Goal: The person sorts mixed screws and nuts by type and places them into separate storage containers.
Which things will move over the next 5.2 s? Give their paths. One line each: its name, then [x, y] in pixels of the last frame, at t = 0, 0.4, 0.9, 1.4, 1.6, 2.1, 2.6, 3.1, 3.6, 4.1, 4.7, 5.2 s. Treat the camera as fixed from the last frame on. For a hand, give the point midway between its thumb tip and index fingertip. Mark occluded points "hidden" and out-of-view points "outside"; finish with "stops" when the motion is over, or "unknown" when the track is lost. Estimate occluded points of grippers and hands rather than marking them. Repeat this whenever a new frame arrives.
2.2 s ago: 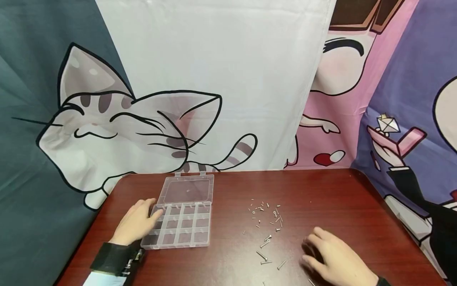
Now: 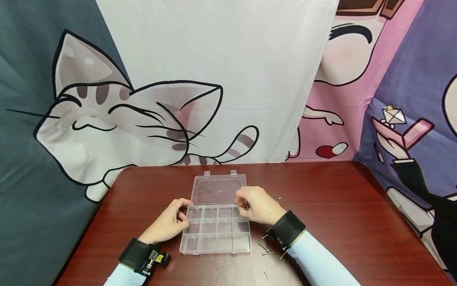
long silver screw: [237, 207] [235, 208] [238, 216] stops
long silver screw: [282, 256] [282, 256] [282, 256] [282, 256] [282, 256] [282, 256] [280, 256] [267, 233] [250, 210] [243, 204] stops
left hand: [185, 214] [184, 214] [183, 214] [184, 214] [184, 213] [184, 214] [184, 214] [183, 214] [181, 225] [181, 225] [182, 223] [185, 221]
right hand: [234, 207] [232, 208] [240, 208] [268, 232] [271, 245] [274, 258] [277, 257] [265, 235] [247, 212] [239, 206] stops

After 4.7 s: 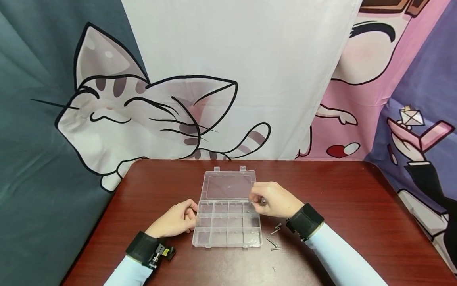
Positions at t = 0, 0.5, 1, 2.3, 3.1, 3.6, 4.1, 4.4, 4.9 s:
long silver screw: [276, 249] [276, 249] [276, 249] [276, 249] [272, 239] [262, 215] [252, 204] [251, 202] [248, 210]
right hand: [249, 203] [249, 202] [246, 207] [270, 250] [270, 238] [256, 218] [246, 206] [245, 204] [242, 205]

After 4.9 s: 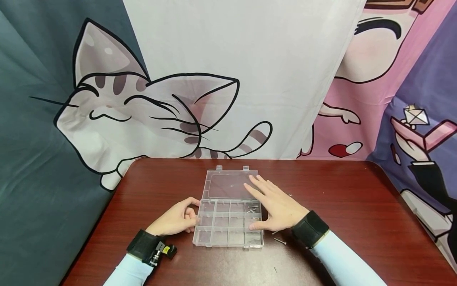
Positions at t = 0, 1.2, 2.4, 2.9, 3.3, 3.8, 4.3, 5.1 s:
long silver screw: [276, 232] [276, 232] [273, 232] [267, 229] [261, 212] [251, 204] [251, 209] hidden
right hand: [243, 205] [280, 222] [266, 235] [265, 231] [261, 216] [253, 205] [239, 207] [254, 215]

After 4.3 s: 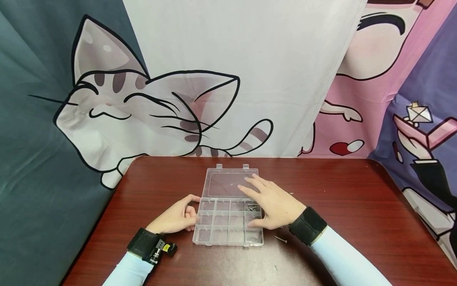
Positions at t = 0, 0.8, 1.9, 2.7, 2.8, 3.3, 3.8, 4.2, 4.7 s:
long silver screw: [281, 239] hidden [279, 241] [270, 224] [266, 218] [244, 204] [240, 200] [236, 207] [236, 207]
right hand: [239, 205] [254, 214] [275, 244] [268, 226] [264, 221] [242, 206] [237, 202] [226, 204] [249, 208]

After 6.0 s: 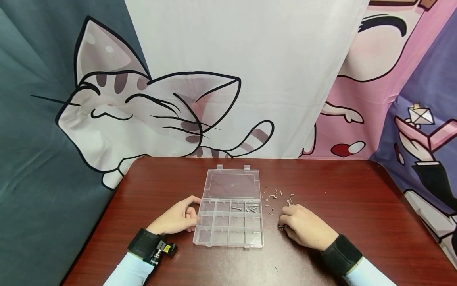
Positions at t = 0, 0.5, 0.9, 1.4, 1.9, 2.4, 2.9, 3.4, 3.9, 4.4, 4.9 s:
long silver screw: [281, 225] [268, 209] [247, 201] [238, 202] stops
small silver screw: [276, 269] [276, 269] [276, 269] [276, 269] [276, 269] [276, 269] [276, 269] [276, 271] [273, 268] [267, 243] [258, 217]
right hand: [279, 228] [266, 211] [245, 203] [234, 205] [230, 216] [248, 240] [266, 271] [275, 279] [277, 272] [268, 248] [255, 218]

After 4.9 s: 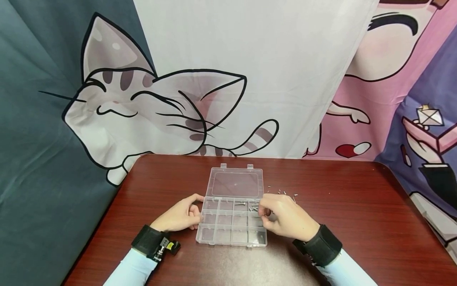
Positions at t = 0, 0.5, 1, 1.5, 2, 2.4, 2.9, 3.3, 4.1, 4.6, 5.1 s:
short silver screw: [276, 208] [276, 208] [276, 208] [276, 208] [273, 209] [272, 209] [273, 209] [264, 211] [256, 220] [258, 222] [260, 224]
right hand: [259, 217] [252, 218] [267, 205] [268, 206] [267, 213] [268, 213] [271, 211] [262, 214] [252, 220] [242, 219] [257, 202]

